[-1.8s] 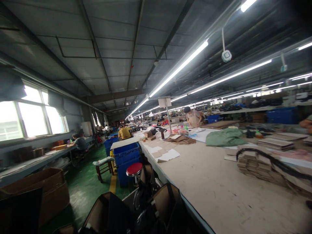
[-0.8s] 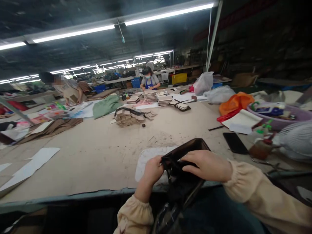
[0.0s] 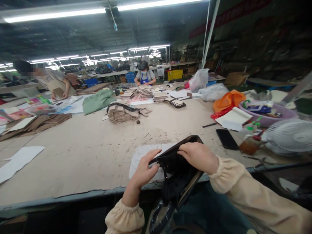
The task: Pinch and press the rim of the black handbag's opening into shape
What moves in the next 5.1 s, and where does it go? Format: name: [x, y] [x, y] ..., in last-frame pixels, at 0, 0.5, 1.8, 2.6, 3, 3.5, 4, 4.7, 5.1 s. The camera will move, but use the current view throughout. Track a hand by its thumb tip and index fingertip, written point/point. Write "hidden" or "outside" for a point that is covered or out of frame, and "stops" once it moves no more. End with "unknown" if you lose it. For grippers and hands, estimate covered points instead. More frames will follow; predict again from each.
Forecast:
black handbag: [177, 173] [175, 169] [178, 166] [179, 164] [180, 164] stops
left hand: [159, 163]/[163, 152] [163, 152]/[163, 151] [165, 151]/[164, 152] [167, 149]/[166, 147] [167, 148]/[166, 149] [168, 147]/[167, 146] [169, 148]/[167, 149] [172, 145]/[170, 150] [170, 143]/[168, 148]
right hand: [179, 151]/[182, 154] [177, 147]/[182, 150] [178, 142]/[182, 145] [179, 140]/[182, 143] [179, 140]/[182, 142] [179, 139]/[182, 141] [179, 139]/[182, 141] [180, 139]/[183, 141] [184, 141]/[186, 143]

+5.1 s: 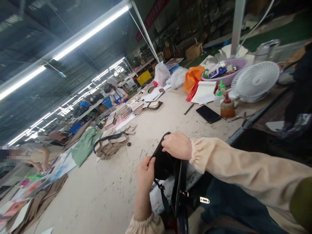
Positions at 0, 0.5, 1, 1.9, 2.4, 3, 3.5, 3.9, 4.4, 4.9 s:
black handbag: [171, 172] [173, 171] [173, 171] [174, 173] [175, 170] [176, 169] [177, 169] [176, 171] [177, 167] [170, 173]
left hand: [154, 158]/[155, 163] [156, 158]/[157, 163] [156, 159]/[157, 165] [160, 158]/[159, 157] [157, 150]/[158, 157] [158, 150]/[158, 158] [159, 150]/[159, 158] [162, 143]/[161, 149] [161, 143]/[159, 147] [147, 154]/[149, 160]
right hand: [163, 149]/[167, 149] [163, 146]/[167, 145] [162, 145]/[167, 144] [163, 145]/[164, 142] [166, 141]/[165, 140] [166, 140]/[166, 138] [166, 140]/[166, 138] [167, 140]/[163, 134] [179, 217]/[166, 215] [205, 214]/[189, 195]

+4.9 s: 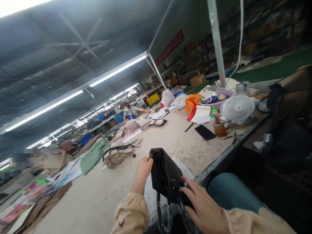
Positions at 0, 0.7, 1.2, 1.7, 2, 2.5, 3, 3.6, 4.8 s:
left hand: [150, 159]/[151, 165] [154, 158]/[151, 164] [153, 157]/[150, 164] [156, 158]/[153, 163] [157, 158]/[154, 163] [157, 157]/[155, 164] [157, 157]/[155, 164] [157, 156]/[155, 164] [157, 152]/[156, 158]
right hand: [191, 208]/[179, 192] [201, 206]/[173, 188] [198, 205]/[173, 194] [165, 158]/[160, 152] [159, 153]/[160, 152] [157, 151]/[159, 150] [156, 150]/[158, 149] [157, 150]/[159, 149] [159, 148]/[160, 147]

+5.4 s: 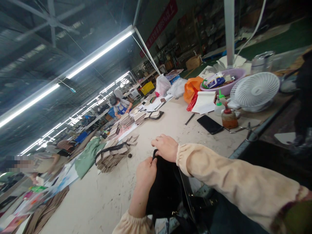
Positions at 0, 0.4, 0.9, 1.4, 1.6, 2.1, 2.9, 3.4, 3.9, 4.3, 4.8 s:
black handbag: [170, 187] [169, 187] [169, 184] [168, 185] [169, 188] [175, 192] [162, 193] [163, 190] stops
left hand: [154, 159]/[154, 167] [156, 159]/[155, 161] [154, 154]/[154, 161] [140, 158]/[150, 161] [155, 173]/[154, 183] [149, 178]/[150, 191] [146, 181]/[146, 177] [156, 170]/[152, 168] [153, 167]/[153, 172] stops
right hand: [156, 154]/[154, 146] [158, 154]/[159, 152] [160, 154]/[158, 146] [180, 201]/[177, 161] [184, 205]/[181, 164] [217, 211]/[192, 177] [175, 158]/[163, 152] [166, 161]/[163, 156] [165, 160]/[164, 158] [165, 165]/[161, 155] [163, 160]/[167, 160]

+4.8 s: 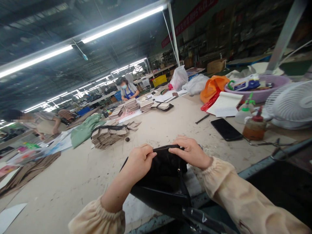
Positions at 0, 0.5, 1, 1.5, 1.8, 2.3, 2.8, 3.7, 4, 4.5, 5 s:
left hand: [155, 153]/[152, 160] [155, 153]/[153, 160] [154, 151]/[152, 158] [154, 152]/[151, 158] [155, 150]/[151, 157] [155, 150]/[152, 156] [154, 149]/[151, 155] [155, 151]/[151, 157] [149, 151]/[146, 157] [149, 149]/[147, 155] [149, 148]/[146, 154]
right hand: [170, 149]/[174, 152] [170, 150]/[177, 154] [169, 157]/[165, 144] [168, 150]/[170, 151] [167, 147]/[171, 151] [168, 147]/[174, 150] [169, 148]/[169, 148] [160, 149]/[158, 144] [162, 147]/[160, 145] stops

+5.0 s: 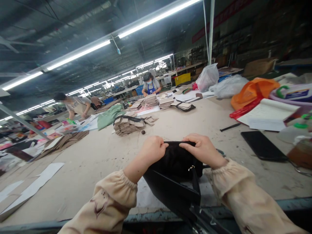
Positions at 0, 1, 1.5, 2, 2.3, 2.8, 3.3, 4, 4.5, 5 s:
left hand: [167, 144]/[163, 149] [167, 154]/[162, 154] [165, 151]/[164, 148] [160, 152]/[158, 149] [159, 145]/[154, 151] [159, 142]/[153, 149] [158, 145]/[153, 152] [157, 144]/[152, 151] [158, 144]/[153, 151] [162, 149]/[163, 148]
right hand: [181, 144]/[181, 145] [181, 144]/[181, 145] [181, 141]/[182, 143] [181, 143]/[182, 145] [181, 143]/[182, 145] [181, 142]/[182, 144] [181, 143]/[182, 144] [168, 149]/[168, 140] [166, 145]/[170, 146] [170, 149]/[166, 136]

